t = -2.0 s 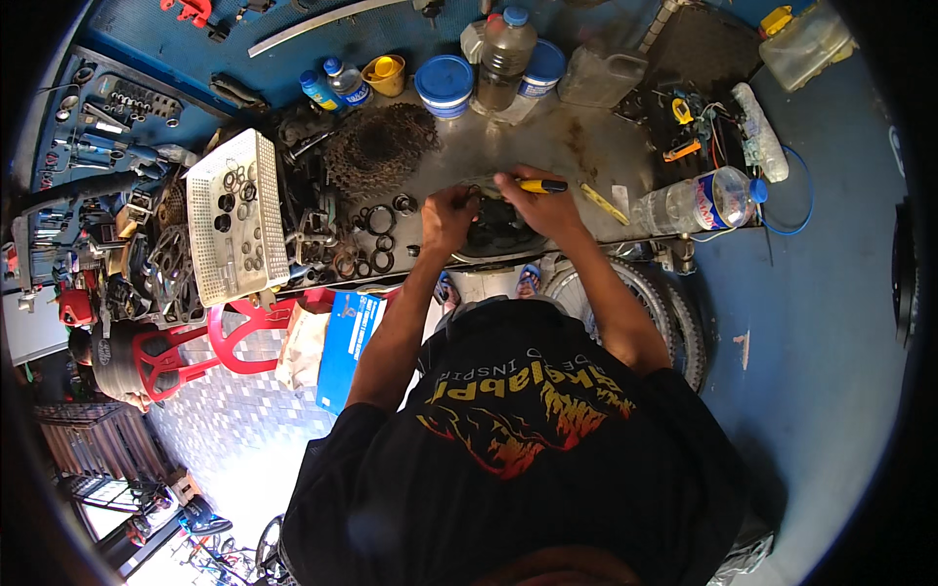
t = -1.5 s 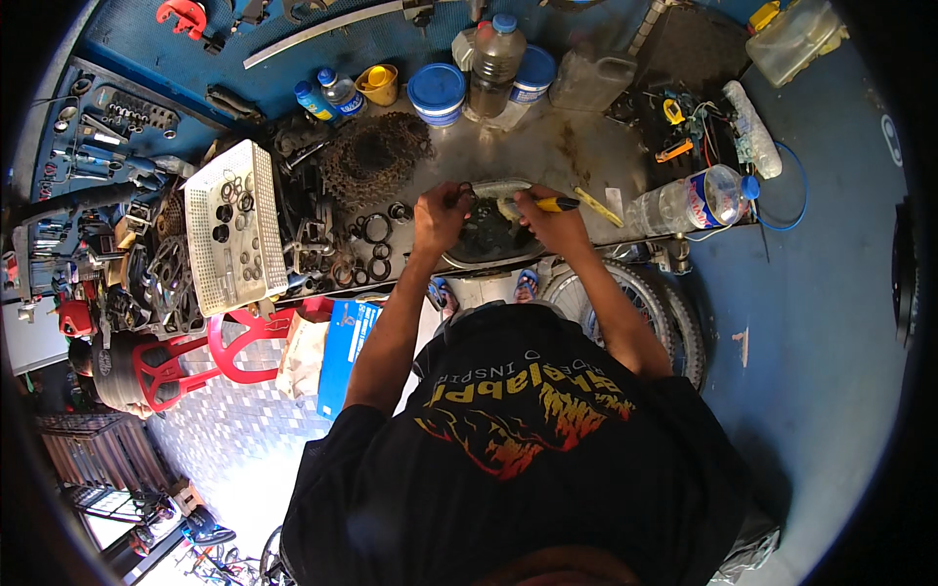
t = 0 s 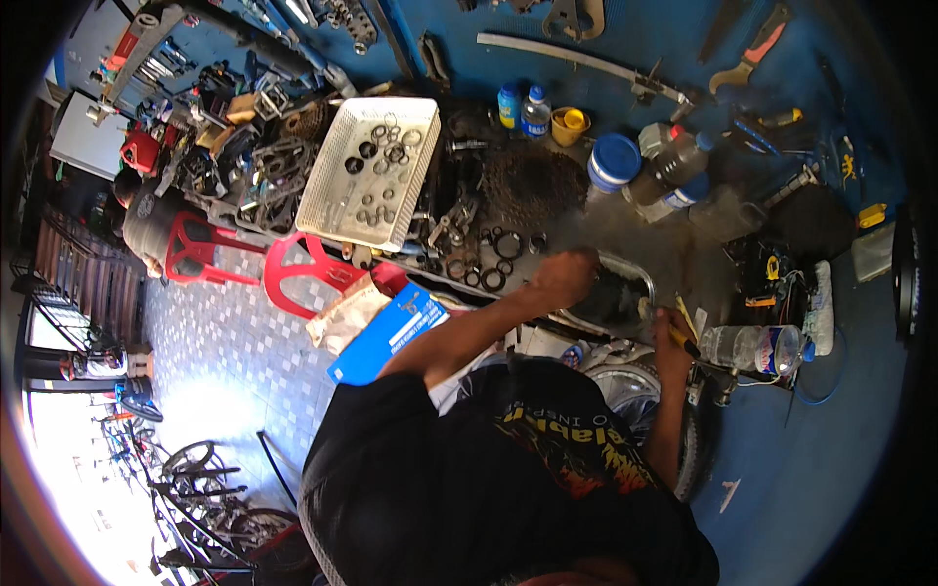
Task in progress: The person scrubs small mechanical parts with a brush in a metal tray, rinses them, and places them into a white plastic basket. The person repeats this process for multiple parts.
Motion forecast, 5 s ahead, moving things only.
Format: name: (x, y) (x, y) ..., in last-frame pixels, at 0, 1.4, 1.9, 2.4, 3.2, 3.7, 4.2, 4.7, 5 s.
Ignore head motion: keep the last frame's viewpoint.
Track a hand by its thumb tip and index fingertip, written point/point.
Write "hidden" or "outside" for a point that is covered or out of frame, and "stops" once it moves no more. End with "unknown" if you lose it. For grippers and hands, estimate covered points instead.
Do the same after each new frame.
yellow-handled brush: (676, 334) (658, 329) (659, 330) (665, 337) (658, 331) (643, 320) (648, 310) stops
small black metal cap: (525, 285) (525, 285) (525, 285) (525, 285) (525, 285) (525, 285) (587, 280) (605, 282) (601, 286)
left hand: (588, 274)/(588, 263) (599, 321)/(604, 275) (576, 351)/(581, 320) (625, 342)/(632, 299) (574, 335)/(572, 320) (507, 289)/(520, 272) (583, 290)/(580, 273) (602, 291)/(598, 272) (598, 293)/(596, 275)
right hand: (659, 312)/(656, 318) (647, 314)/(647, 314) (648, 316)/(648, 316) (653, 320)/(654, 319) (645, 316)/(646, 315) (628, 315)/(636, 307) (635, 300)/(636, 299) (637, 288)/(634, 294) (634, 292)/(634, 296)

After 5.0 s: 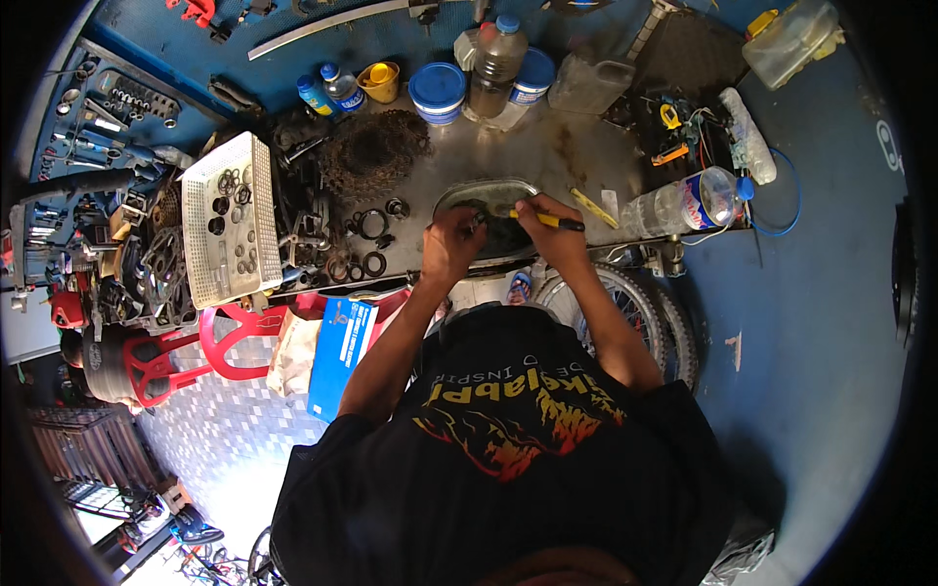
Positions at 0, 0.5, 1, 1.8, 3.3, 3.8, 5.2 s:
yellow-handled brush: (541, 218) (537, 224) (521, 214) (530, 215) (524, 229) (523, 212) (504, 226)
small black metal cap: (479, 218) (474, 214) (474, 212) (473, 211) (470, 208) (470, 205) (459, 214)
right hand: (514, 209)/(518, 212) (521, 219)/(522, 221) (492, 205)/(500, 211) (512, 210)/(520, 208) (512, 227)/(515, 219) (491, 204)/(496, 201) (481, 213)/(489, 211)

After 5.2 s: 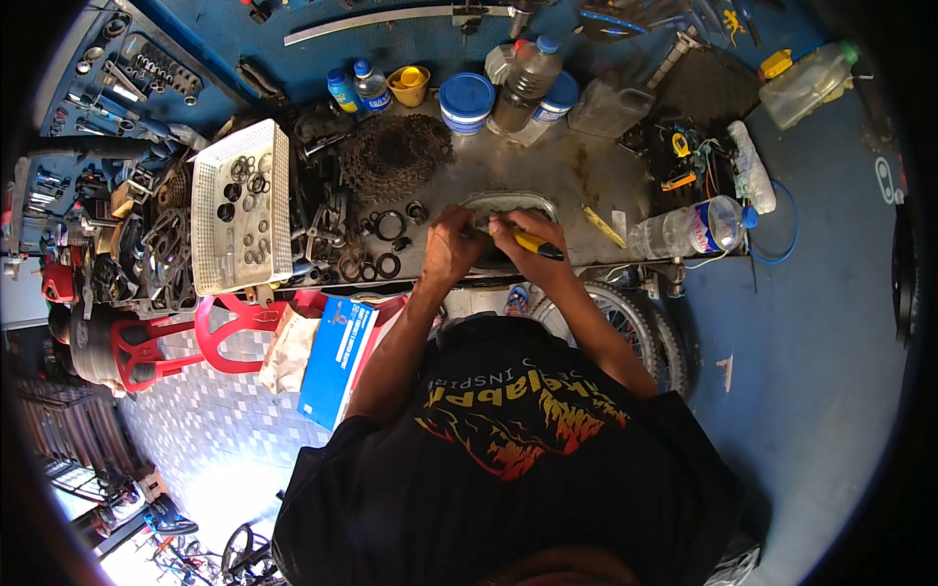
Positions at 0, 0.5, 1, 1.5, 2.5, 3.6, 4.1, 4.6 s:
yellow-handled brush: (522, 237) (545, 245) (526, 229) (531, 238) (529, 228) (531, 210) (550, 222) (519, 239)
left hand: (483, 233)/(476, 215) (484, 229)/(480, 208) (473, 239)/(465, 205) (477, 234)/(462, 206) (477, 234)/(474, 213) (476, 225)/(479, 208) (476, 214)/(475, 200) (474, 213)/(478, 208)
right hand: (501, 223)/(508, 222) (532, 238)/(541, 235) (501, 220)/(505, 227) (508, 225)/(515, 227) (507, 217)/(508, 228) (501, 206)/(506, 218) (531, 216)/(530, 215) (498, 239)/(508, 228)

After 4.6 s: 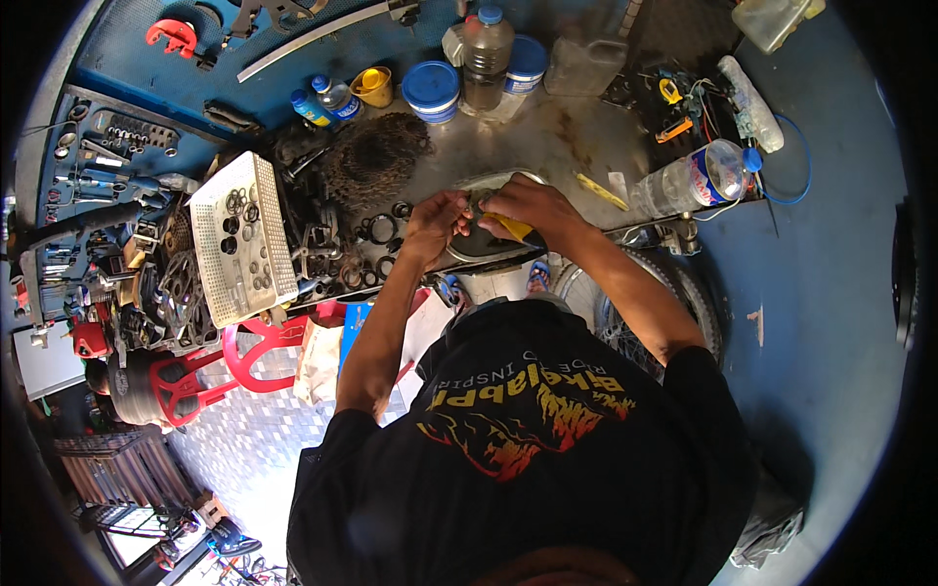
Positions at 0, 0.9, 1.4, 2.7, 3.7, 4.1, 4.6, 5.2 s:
yellow-handled brush: (506, 221) (564, 209) (593, 224) (554, 212) (550, 225) (542, 223) (548, 213) (540, 188)
large black ring: (381, 229) (381, 229) (381, 229) (381, 229) (389, 230) (388, 226) (451, 187) (496, 189)
left hand: (461, 201)/(467, 195) (485, 196)/(486, 185) (520, 222)/(525, 202) (262, 202)/(252, 189) (385, 249)/(384, 209) (384, 243)/(378, 212) (439, 197)/(442, 183) (494, 190)/(498, 187)
right hand: (484, 226)/(493, 212) (559, 191)/(553, 200) (573, 212)/(577, 227) (533, 212)/(539, 205) (540, 229)/(541, 211) (529, 231)/(532, 213) (536, 207)/(544, 203) (521, 175)/(526, 178)

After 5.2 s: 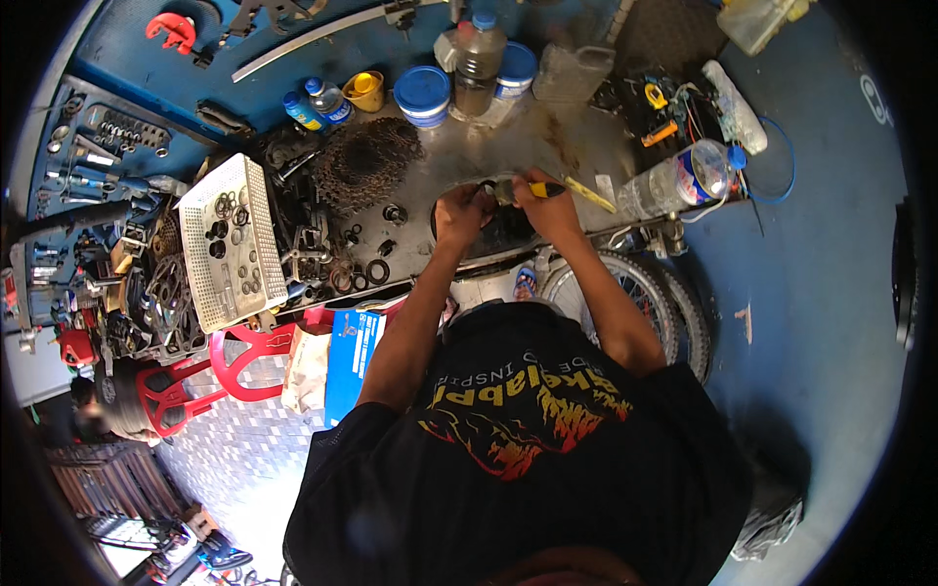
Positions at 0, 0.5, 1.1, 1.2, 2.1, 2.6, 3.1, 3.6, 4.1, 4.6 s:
yellow-handled brush: (529, 190) (552, 198) (507, 224) (508, 219) (518, 208) (533, 197) (530, 226) (505, 218) (514, 197) (543, 195)
large black ring: (485, 193) (479, 193) (484, 203) (482, 202) (472, 208) (464, 204) (467, 199) (476, 199) (478, 199) (466, 202)
left hand: (483, 194)/(487, 191) (477, 187)/(478, 192) (479, 194)/(479, 208) (481, 193)/(481, 205) (481, 217)/(470, 214) (467, 203)/(466, 202) (452, 193)/(464, 198) (461, 190)/(476, 191) (477, 203)/(478, 186) (453, 194)/(463, 179)
right hand: (511, 178)/(515, 182) (532, 185)/(530, 200) (512, 225)/(495, 209) (505, 220)/(494, 205) (504, 196)/(509, 198) (509, 194)/(514, 197) (520, 233)/(527, 219) (490, 219)/(490, 203) (490, 201)/(498, 203) (527, 189)/(529, 195)

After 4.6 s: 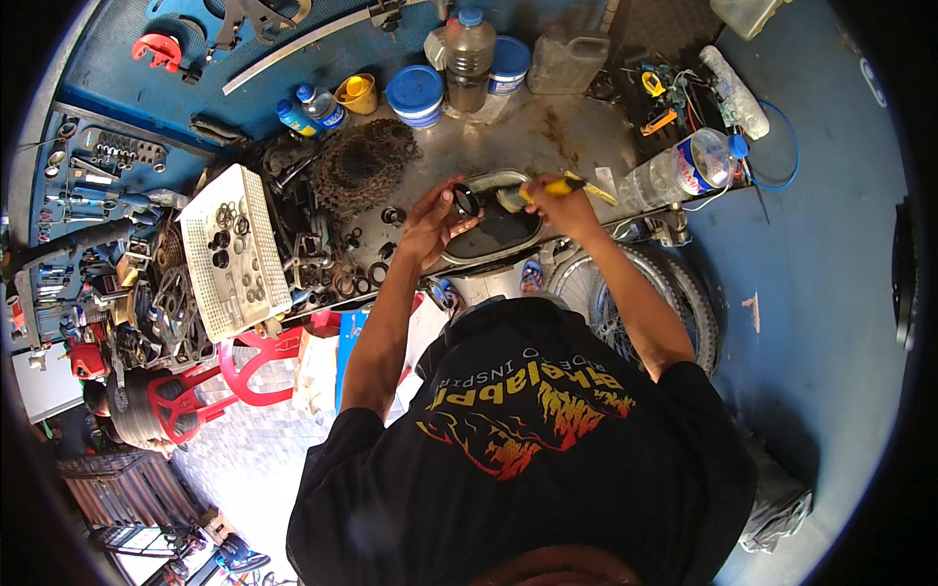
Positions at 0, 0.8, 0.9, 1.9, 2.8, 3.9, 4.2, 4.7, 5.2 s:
yellow-handled brush: (542, 190) (513, 191) (518, 188) (528, 185) (512, 200) (535, 211) (499, 192) (521, 174) (570, 189)
large black ring: (465, 201) (478, 207) (476, 208) (466, 196) (458, 193) (454, 196) (459, 196) (452, 195) (459, 165)
left hand: (451, 194)/(461, 178) (475, 213)/(476, 191) (468, 208)/(471, 186) (459, 202)/(465, 202) (448, 191)/(457, 200) (465, 208)/(465, 201) (457, 208)/(459, 205) (451, 206)/(455, 199) (459, 180)/(449, 180)
right hand: (525, 185)/(528, 191) (490, 197)/(500, 205) (497, 187)/(503, 200) (504, 175)/(508, 186) (491, 197)/(497, 202) (517, 210)/(529, 207) (469, 185)/(482, 197) (500, 160)/(498, 175) (554, 172)/(550, 184)

